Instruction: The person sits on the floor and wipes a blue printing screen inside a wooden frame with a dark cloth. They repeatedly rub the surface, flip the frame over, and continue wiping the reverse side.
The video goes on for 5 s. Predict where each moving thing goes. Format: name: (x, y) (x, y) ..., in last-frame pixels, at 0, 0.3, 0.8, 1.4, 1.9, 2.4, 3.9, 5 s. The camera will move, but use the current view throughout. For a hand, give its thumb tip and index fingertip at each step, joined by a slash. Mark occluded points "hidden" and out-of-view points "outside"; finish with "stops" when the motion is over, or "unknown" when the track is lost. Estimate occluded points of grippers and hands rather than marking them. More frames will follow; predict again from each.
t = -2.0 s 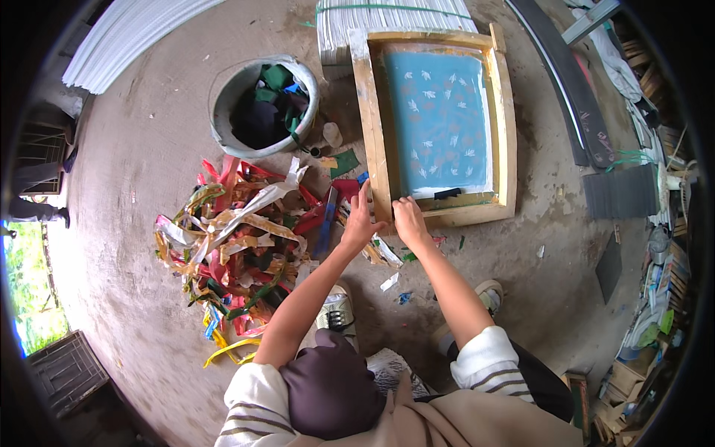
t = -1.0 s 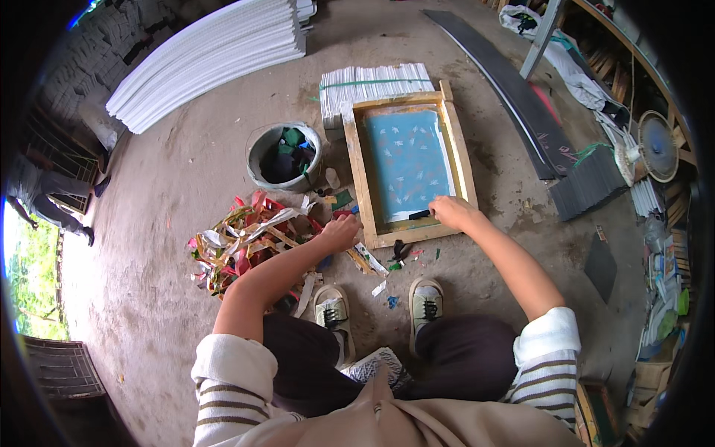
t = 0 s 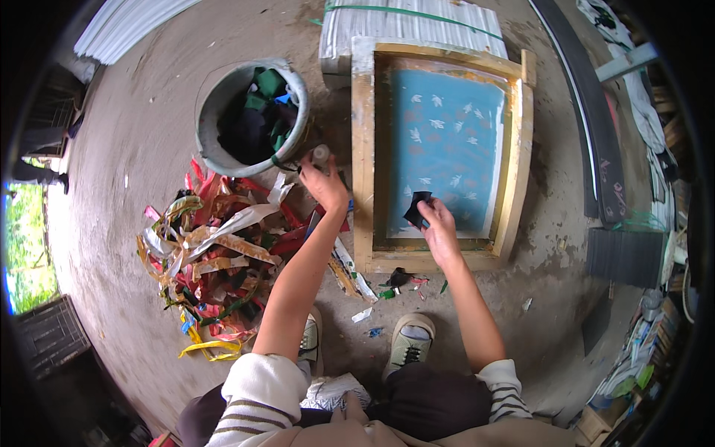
small black cloth: (418, 209) (432, 215) (452, 209) (455, 208) (448, 203) (441, 192) (439, 83) (456, 108)
small white plastic bottle: (321, 158) (324, 187) (432, 216) (438, 214) (434, 207) (416, 194) hidden hidden
left hand: (332, 157)/(310, 150) (328, 187)/(308, 178) (433, 229)/(423, 204) (440, 226)/(429, 202) (431, 219)/(423, 199) (415, 203)/(407, 183) (382, 190)/(346, 166) (375, 200)/(348, 175)
right hand: (422, 201)/(418, 199) (435, 213)/(430, 206) (453, 207)/(450, 197) (457, 206)/(451, 197) (455, 200)/(447, 196) (447, 190)/(440, 182) (419, 101)/(432, 76) (447, 128)/(462, 109)

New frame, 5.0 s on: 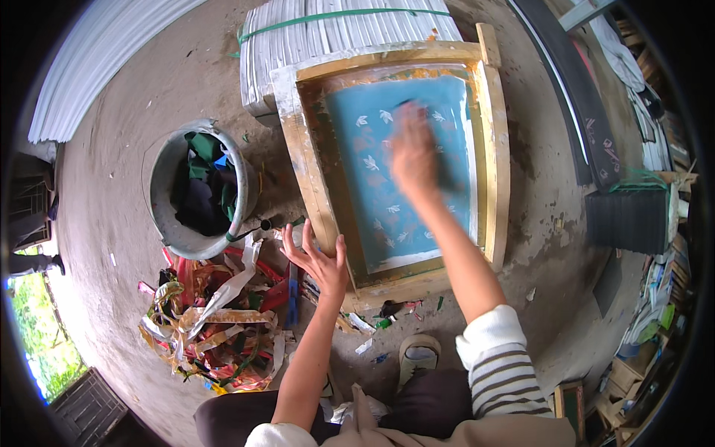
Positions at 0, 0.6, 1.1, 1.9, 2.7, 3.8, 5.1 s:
small black cloth: (408, 110) (401, 124) (349, 162) (356, 145) (362, 160) (362, 119) (391, 133)
left hand: (343, 235)/(307, 221) (339, 232)/(302, 221) (334, 232)/(300, 223) (342, 230)/(318, 212) (342, 232)/(325, 210) (342, 228)/(325, 208) (335, 230)/(316, 209)
right hand: (403, 134)/(415, 108) (401, 145)/(399, 121) (361, 178)/(349, 157) (357, 174)/(349, 151) (378, 183)/(360, 165) (361, 147)/(359, 119) (392, 165)/(396, 137)

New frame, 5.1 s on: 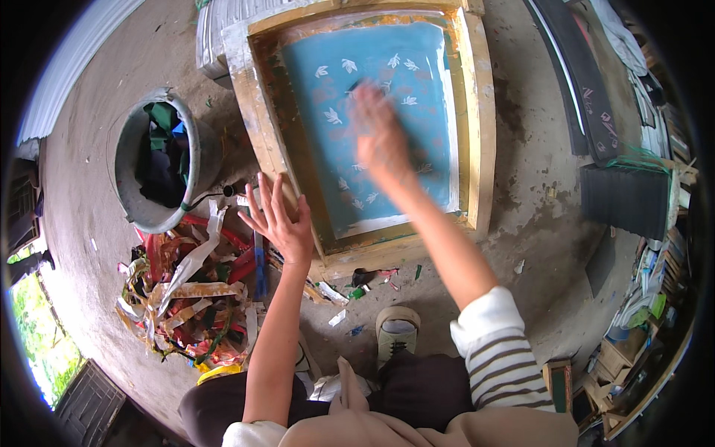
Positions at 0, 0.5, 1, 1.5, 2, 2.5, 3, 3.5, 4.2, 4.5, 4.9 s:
small black cloth: (362, 91) (319, 99) (358, 176) (436, 136) (433, 135) (425, 151) stops
right hand: (363, 125)/(367, 94) (327, 124)/(318, 100) (375, 183)/(362, 161) (418, 156)/(424, 128) (413, 157)/(426, 128) (456, 86)/(455, 69) (452, 84)/(452, 70) (450, 88)/(453, 75) (438, 75)/(447, 71) stops

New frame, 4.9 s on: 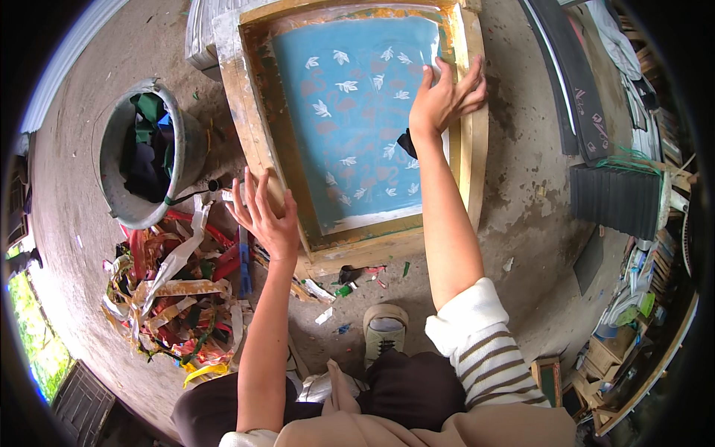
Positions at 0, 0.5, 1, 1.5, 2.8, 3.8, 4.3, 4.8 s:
right hand: (427, 71)/(440, 66) (436, 64)/(436, 66) (442, 61)/(449, 64) (433, 63)/(438, 61) (439, 62)/(446, 63) (444, 67)/(442, 65) (448, 67)/(444, 66) (442, 67)/(453, 56)

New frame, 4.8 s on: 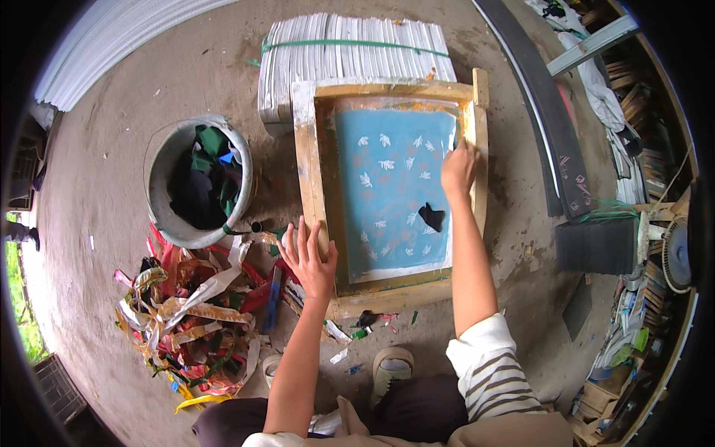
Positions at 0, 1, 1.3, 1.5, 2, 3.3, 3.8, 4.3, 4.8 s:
scrap of white tape: (455, 140) (469, 112) (502, 142) (507, 181) (500, 174) hidden hidden hidden hidden
right hand: (453, 150)/(462, 140) (465, 112)/(466, 117) (502, 143)/(508, 145) (509, 177)/(505, 174) (496, 179)/(501, 185) (448, 157)/(454, 150) (453, 162)/(456, 155) (464, 195)/(463, 182) (451, 259)/(455, 247)

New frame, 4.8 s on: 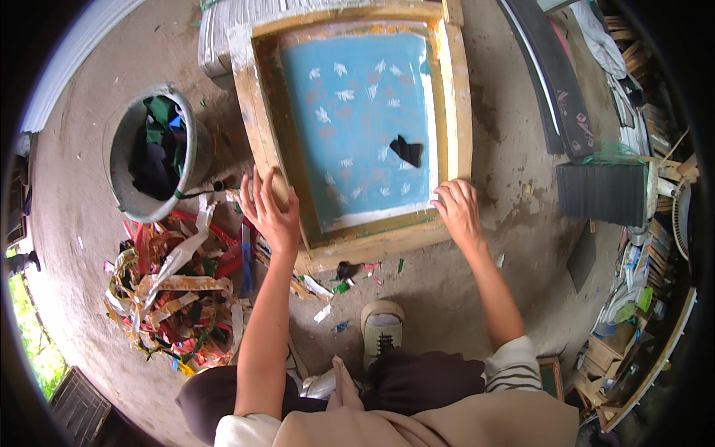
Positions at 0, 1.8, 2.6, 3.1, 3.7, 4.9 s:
right hand: (436, 198)/(439, 185) (436, 205)/(433, 199) (437, 200)/(437, 197) (452, 185)/(455, 181) (440, 194)/(443, 189) (440, 205)/(444, 200)

